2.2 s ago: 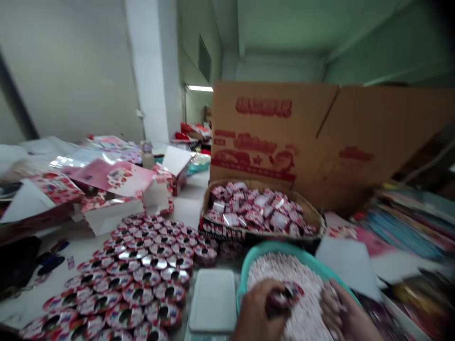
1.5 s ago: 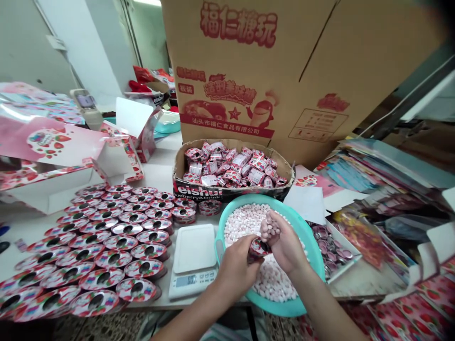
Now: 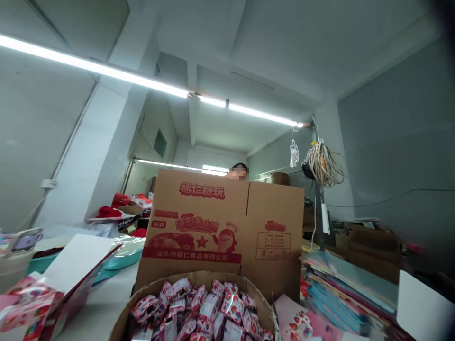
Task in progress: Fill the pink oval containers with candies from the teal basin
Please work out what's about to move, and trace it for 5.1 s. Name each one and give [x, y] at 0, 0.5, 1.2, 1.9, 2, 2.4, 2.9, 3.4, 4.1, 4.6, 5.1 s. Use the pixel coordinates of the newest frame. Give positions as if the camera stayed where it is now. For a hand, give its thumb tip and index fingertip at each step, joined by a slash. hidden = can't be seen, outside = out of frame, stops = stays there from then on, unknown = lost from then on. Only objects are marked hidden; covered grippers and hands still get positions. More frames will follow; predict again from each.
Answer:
right hand: [260, 305]/[262, 309] outside outside outside outside outside unknown

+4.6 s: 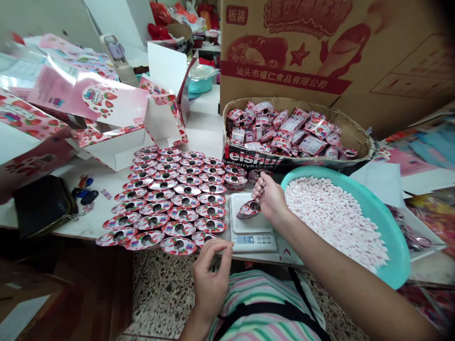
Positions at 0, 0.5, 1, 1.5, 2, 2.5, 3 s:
handful of pale pink candies: [260, 189] [260, 189] [260, 190] [263, 189] [270, 187] [278, 185] [339, 202]
left hand: [229, 249]/[233, 251] [231, 248]/[235, 250] [234, 251]/[238, 253] [232, 250]/[236, 251] [235, 249]/[238, 250] [237, 248]/[240, 248] [248, 222]/[249, 209]
right hand: [260, 172]/[264, 185] [265, 168]/[269, 183] [262, 170]/[264, 186] [266, 167]/[266, 185] [278, 164]/[277, 184] [274, 180]/[278, 184] [339, 192]/[334, 202]

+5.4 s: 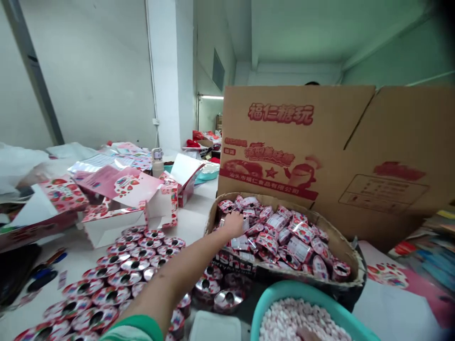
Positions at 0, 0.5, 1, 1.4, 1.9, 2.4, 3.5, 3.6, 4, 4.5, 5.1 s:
pink oval container: hidden hidden [247, 232] outside outside outside outside outside outside outside [225, 340]
left hand: [247, 227]/[244, 220] [252, 230]/[248, 224] [249, 239]/[245, 234] outside outside outside outside outside outside outside outside/[225, 326]

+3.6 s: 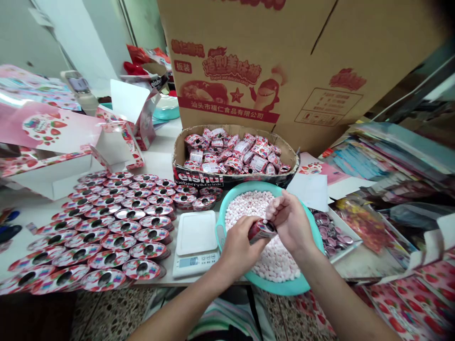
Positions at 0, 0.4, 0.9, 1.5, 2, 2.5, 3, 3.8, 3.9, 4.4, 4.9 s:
pink oval container: [262, 230] [262, 225] [263, 225] [197, 222] [196, 230] stops
handful of pale pink candies: hidden hidden hidden hidden hidden hidden hidden [262, 224] [251, 218] [205, 211] [198, 213]
left hand: [266, 240]/[266, 222] [263, 235]/[260, 220] [261, 235]/[261, 221] [202, 229]/[194, 214] [198, 238]/[190, 223] [165, 240]/[160, 228] [156, 243]/[157, 233] [150, 254]/[156, 243] [151, 254]/[157, 244] [139, 264]/[144, 253] [134, 263]/[140, 254]
right hand: [282, 191]/[280, 206] [308, 191]/[302, 204] [295, 203]/[289, 215] [295, 216]/[289, 219] [287, 230]/[282, 233] [263, 238]/[261, 236] [249, 249]/[251, 239] [257, 213]/[261, 216] [246, 207]/[250, 209] [208, 194]/[204, 201] [202, 194]/[199, 205]

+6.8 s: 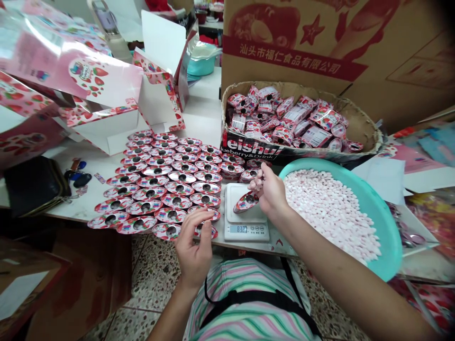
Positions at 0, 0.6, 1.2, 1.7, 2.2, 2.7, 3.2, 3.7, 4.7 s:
left hand: [208, 224]/[213, 217] [205, 223]/[212, 217] [206, 223]/[212, 217] [205, 224]/[212, 218] [205, 225]/[212, 219] [205, 226]/[211, 219] [204, 225]/[211, 219] [207, 222]/[213, 216] [249, 203]/[247, 202]
right hand: [262, 162]/[262, 176] [259, 163]/[258, 177] [258, 163]/[257, 179] [258, 166]/[256, 180] [258, 163]/[256, 179] [257, 163]/[255, 179] [265, 161]/[261, 177] [314, 186]/[309, 195] [356, 225]/[348, 228]

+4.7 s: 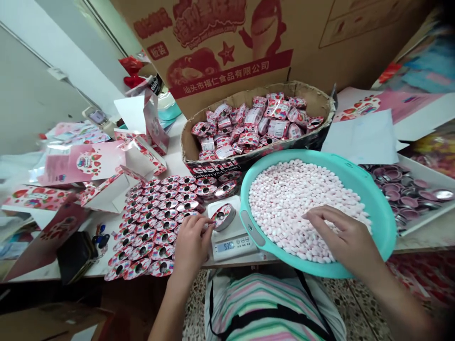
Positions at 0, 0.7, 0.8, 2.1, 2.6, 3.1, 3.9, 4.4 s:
pink oval container: [223, 217] [226, 217] [226, 217] [93, 234] [113, 217] hidden hidden hidden
left hand: [213, 225]/[214, 224] [206, 207]/[207, 198] [202, 210]/[202, 201] [104, 239]/[95, 227] [116, 215]/[113, 213] [111, 208]/[106, 203] [234, 144]/[235, 134] [242, 149]/[249, 132]
right hand: [311, 218]/[308, 222] [327, 226]/[322, 227] [327, 225]/[322, 226] unknown

